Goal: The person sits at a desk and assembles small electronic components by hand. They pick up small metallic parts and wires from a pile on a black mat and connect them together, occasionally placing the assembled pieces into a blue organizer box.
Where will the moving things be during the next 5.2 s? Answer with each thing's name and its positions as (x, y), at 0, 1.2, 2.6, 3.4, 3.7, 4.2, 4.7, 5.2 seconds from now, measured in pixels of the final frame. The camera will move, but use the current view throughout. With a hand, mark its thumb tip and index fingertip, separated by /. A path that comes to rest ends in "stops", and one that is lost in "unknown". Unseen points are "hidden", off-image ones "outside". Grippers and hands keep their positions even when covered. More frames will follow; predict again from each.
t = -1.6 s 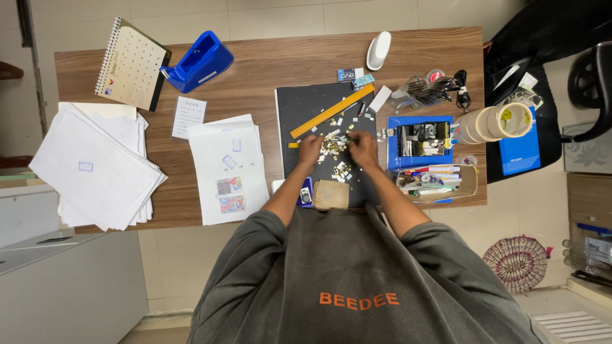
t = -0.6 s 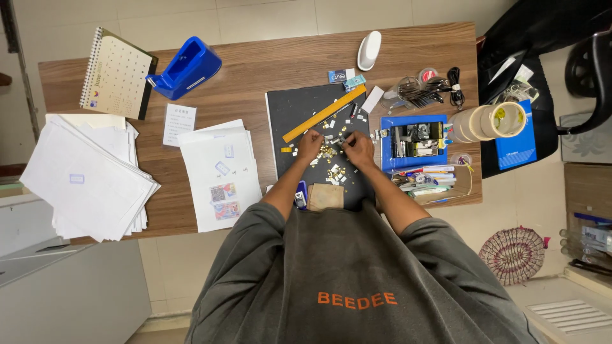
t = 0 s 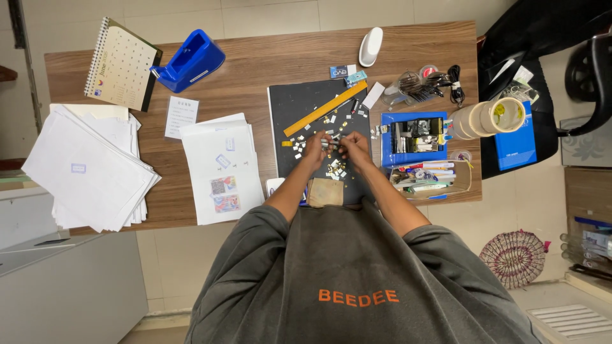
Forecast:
handful of small metal parts: (326, 142) (392, 138) (389, 140) (395, 138) (399, 140) (396, 143) (402, 143) hidden
left hand: (323, 130)/(329, 137) (389, 122)/(398, 123) (386, 128)/(389, 130) (394, 125)/(400, 126) (396, 127)/(399, 132) (394, 129)/(399, 130) (402, 128)/(407, 129) (393, 137)/(390, 124)
right hand: (341, 139)/(344, 140) (418, 132)/(420, 123) (418, 139)/(417, 134) (412, 152)/(413, 144) (426, 133)/(427, 132) (420, 135)/(423, 130) (415, 151)/(416, 143) (425, 133)/(426, 131)

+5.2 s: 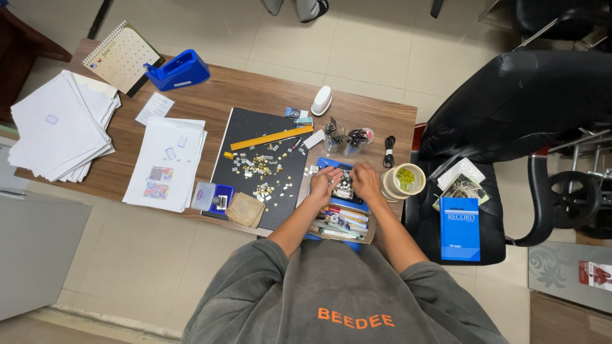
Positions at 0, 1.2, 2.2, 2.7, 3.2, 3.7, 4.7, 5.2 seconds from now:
left hand: (332, 176)/(333, 167) (336, 167)/(337, 160) (280, 163)/(283, 158) (268, 154)/(273, 152) (276, 161)/(279, 158) (269, 149)/(274, 148) (248, 146)/(246, 151) (256, 149)/(260, 152)
right hand: (351, 173)/(353, 172) (347, 173)/(347, 168) (302, 162)/(302, 159) (273, 161)/(274, 154) (291, 160)/(294, 158) (277, 150)/(278, 148) (273, 147)/(276, 147) (246, 153)/(249, 150)

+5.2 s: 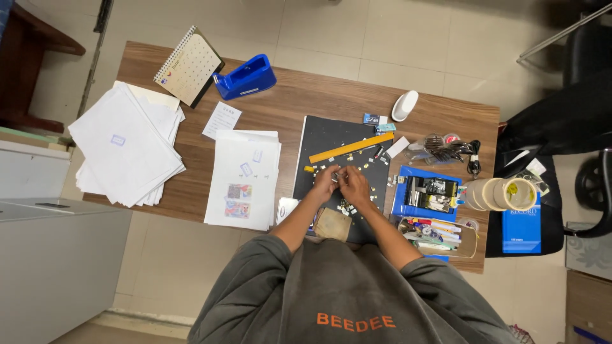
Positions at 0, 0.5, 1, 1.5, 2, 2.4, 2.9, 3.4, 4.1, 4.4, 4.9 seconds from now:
left hand: (336, 165)/(339, 167) (336, 160)/(334, 168) (328, 167)/(328, 170) (327, 170)/(328, 168) (362, 179)/(362, 176) (406, 187)/(405, 185) (433, 189)/(428, 187) (427, 186)/(427, 179) (435, 185)/(436, 184) (421, 185)/(426, 178) (432, 180)/(434, 176)
right hand: (340, 177)/(343, 173) (351, 182)/(351, 180) (355, 182)/(355, 180) (347, 181)/(348, 179) (386, 180)/(384, 178) (456, 181)/(455, 180) (442, 193)/(442, 187) (451, 188)/(451, 183) (453, 190)/(454, 186) (454, 188)/(455, 185) (445, 197)/(447, 187)

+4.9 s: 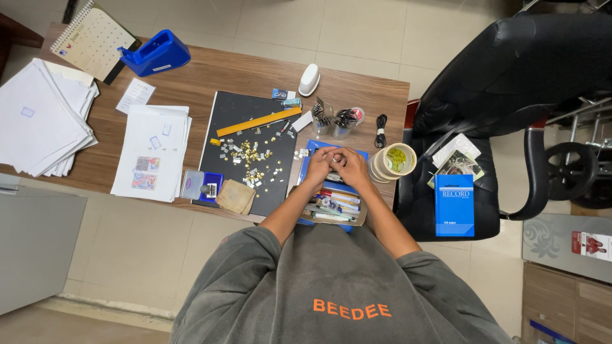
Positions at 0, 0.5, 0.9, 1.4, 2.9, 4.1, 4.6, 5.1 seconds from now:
yellow ruler: (259, 121) (259, 121) (259, 121) (259, 121) (234, 99) (237, 114) stops
thin metallic pen: (285, 126) (285, 126) (285, 126) (285, 126) (267, 118) (273, 120) stops
left hand: (332, 152)/(337, 149) (333, 158)/(335, 152) (318, 160)/(319, 156) (272, 159)/(272, 156) (219, 124)/(220, 113) (252, 126)/(250, 129) (257, 129)/(256, 132) (292, 139)/(296, 144)
right hand: (330, 163)/(333, 153) (345, 157)/(347, 150) (342, 156)/(345, 150) (292, 153)/(294, 151) (278, 116)/(277, 109) (279, 128)/(282, 123) (276, 131)/(280, 126) (279, 141)/(281, 135)

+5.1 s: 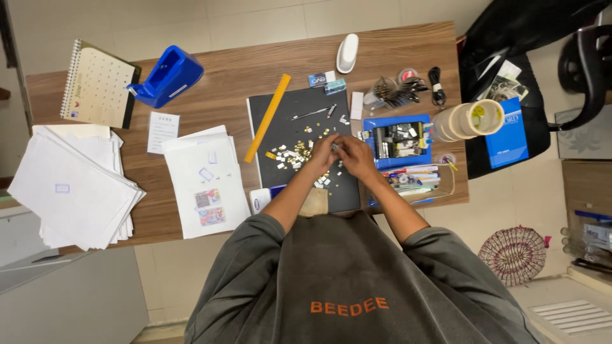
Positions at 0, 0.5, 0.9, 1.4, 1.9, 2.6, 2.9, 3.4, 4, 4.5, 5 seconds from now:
left hand: (335, 134)/(340, 137) (373, 140)/(384, 142) (379, 133)/(391, 132) (401, 135)/(405, 134) (397, 145)/(396, 138) (320, 173)/(317, 164) (295, 168)/(286, 147) (281, 159)/(285, 154) (272, 166)/(271, 159) (278, 174)/(273, 166) (280, 166)/(276, 166)
right hand: (336, 149)/(336, 141) (410, 135)/(412, 129) (405, 154)/(406, 144) (409, 152)/(409, 146) (409, 144)/(409, 140) (406, 137)/(409, 132) (387, 147)/(392, 142) (335, 162)/(339, 158) (288, 161)/(285, 154) (290, 160)/(287, 152) (294, 159)/(294, 155)

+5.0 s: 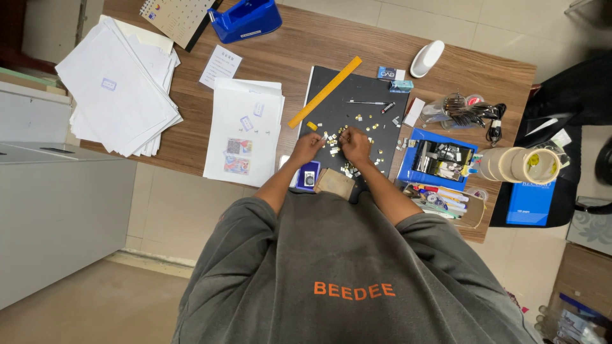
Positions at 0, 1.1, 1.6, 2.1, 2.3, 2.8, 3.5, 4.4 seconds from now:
left hand: (325, 141)/(321, 141) (343, 136)/(345, 136) (375, 142)/(381, 143) (412, 153)/(416, 150) (420, 154)/(422, 151) (441, 161)/(441, 155) (430, 164)/(430, 151) (438, 159)/(441, 152)
right hand: (342, 139)/(344, 135) (354, 140)/(353, 136) (384, 146)/(390, 140) (426, 160)/(431, 153) (456, 155)/(460, 150) (459, 166)/(462, 159) (461, 163)/(459, 157) (461, 168)/(462, 164)

